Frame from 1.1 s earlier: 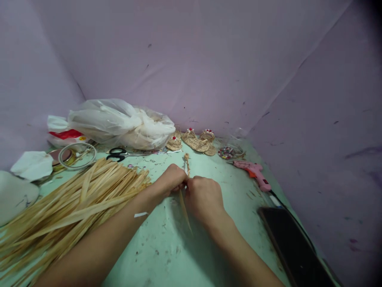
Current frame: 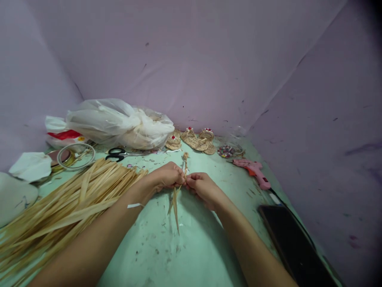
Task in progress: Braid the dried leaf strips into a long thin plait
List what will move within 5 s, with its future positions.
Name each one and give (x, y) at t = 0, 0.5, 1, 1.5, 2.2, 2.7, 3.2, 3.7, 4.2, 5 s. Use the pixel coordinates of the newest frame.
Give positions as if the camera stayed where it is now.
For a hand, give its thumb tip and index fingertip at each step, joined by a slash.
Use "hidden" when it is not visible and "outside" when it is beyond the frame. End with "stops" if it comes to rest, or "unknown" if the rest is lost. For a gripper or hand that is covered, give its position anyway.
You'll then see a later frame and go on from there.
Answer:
right hand: (185, 183)/(186, 186) (184, 182)/(184, 188) (187, 183)/(186, 184) (187, 182)/(189, 188) (190, 192)/(188, 194) (189, 183)/(188, 187) (184, 187)/(184, 194) (183, 187)/(184, 191) stops

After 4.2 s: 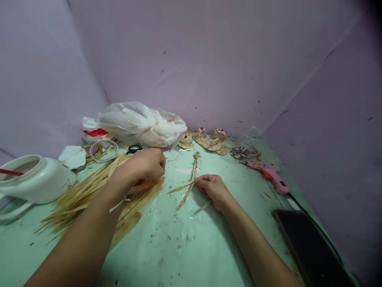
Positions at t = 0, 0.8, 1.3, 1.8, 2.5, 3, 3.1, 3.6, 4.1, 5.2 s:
wide dried leaf strip: (106, 196) (106, 196) (106, 196) (106, 196) (106, 196) (106, 196) (106, 196) (87, 208) (185, 219) (170, 201)
left hand: (159, 172)/(160, 174) (156, 182)/(156, 182) (172, 158)/(170, 160) (143, 220)/(149, 222) outside (324, 239)/(329, 246) (267, 219)/(270, 222) (79, 202)/(77, 210) (158, 205)/(159, 208) (187, 181)/(187, 182)

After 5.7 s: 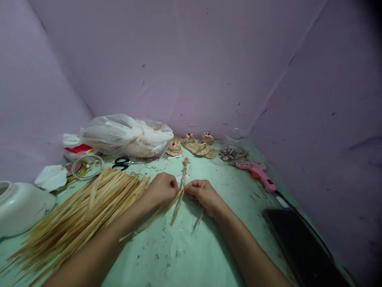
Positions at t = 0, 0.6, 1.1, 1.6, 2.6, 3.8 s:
wide dried leaf strip: (153, 218) (160, 223) (160, 225) (154, 222) (192, 236) hidden
left hand: (175, 190)/(175, 193) (184, 190)/(180, 196) (181, 192)/(181, 191) (177, 193)/(177, 194) (182, 192)/(183, 182) (181, 193)/(181, 194)

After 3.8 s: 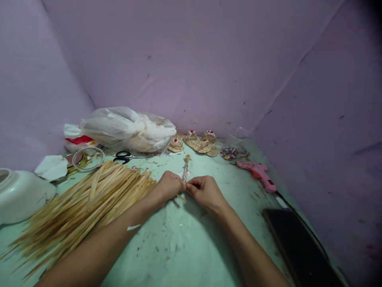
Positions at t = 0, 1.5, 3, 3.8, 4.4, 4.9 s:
left hand: (183, 189)/(183, 190) (181, 190)/(182, 192) (177, 191)/(176, 196) (180, 193)/(180, 195) (176, 194)/(174, 199) unknown
right hand: (188, 187)/(187, 193) (183, 188)/(183, 193) (187, 192)/(185, 197) (182, 202)/(184, 206) (182, 190)/(184, 195) (181, 191)/(180, 191)

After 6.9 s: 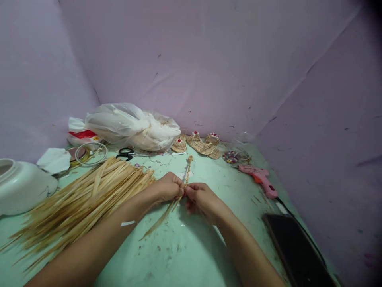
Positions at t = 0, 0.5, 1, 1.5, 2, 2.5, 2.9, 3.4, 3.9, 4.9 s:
long dried leaf strip: hidden hidden hidden hidden hidden (113, 215) (144, 211) (149, 221) (147, 218) (149, 217)
left hand: (182, 195)/(182, 197) (182, 196)/(175, 199) (181, 192)/(180, 197) (179, 198)/(179, 200) (139, 188)/(139, 191) (143, 184)/(142, 188) (171, 191)/(172, 195) (178, 197)/(175, 202) (177, 192)/(174, 196) (180, 196)/(179, 197)
right hand: (185, 189)/(185, 195) (183, 193)/(183, 199) (183, 193)/(186, 197) (185, 198)/(186, 202) stops

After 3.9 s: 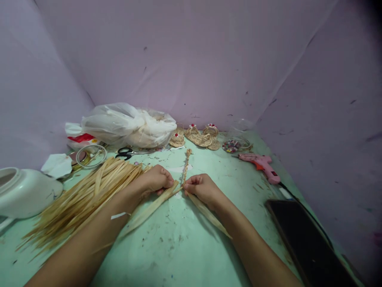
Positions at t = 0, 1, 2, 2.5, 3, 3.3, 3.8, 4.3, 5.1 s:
long dried leaf strip: (146, 213) (149, 211) (146, 223) (150, 221) (149, 221) (148, 222) (152, 227) (144, 222) (192, 235)
left hand: (175, 185)/(173, 189) (178, 189)/(178, 191) (181, 189)/(178, 196) (178, 191)/(178, 194) (180, 191)/(178, 194) (179, 190)/(179, 192) (177, 192)/(177, 196) (176, 191)/(175, 197) (185, 193)/(182, 190)
right hand: (185, 189)/(185, 192) (185, 188)/(186, 193) (185, 190)/(185, 194) (188, 195)/(186, 196) (171, 210)/(171, 207) (186, 187)/(183, 191) (185, 191)/(184, 193) (182, 189)/(182, 193) (182, 187)/(182, 189)

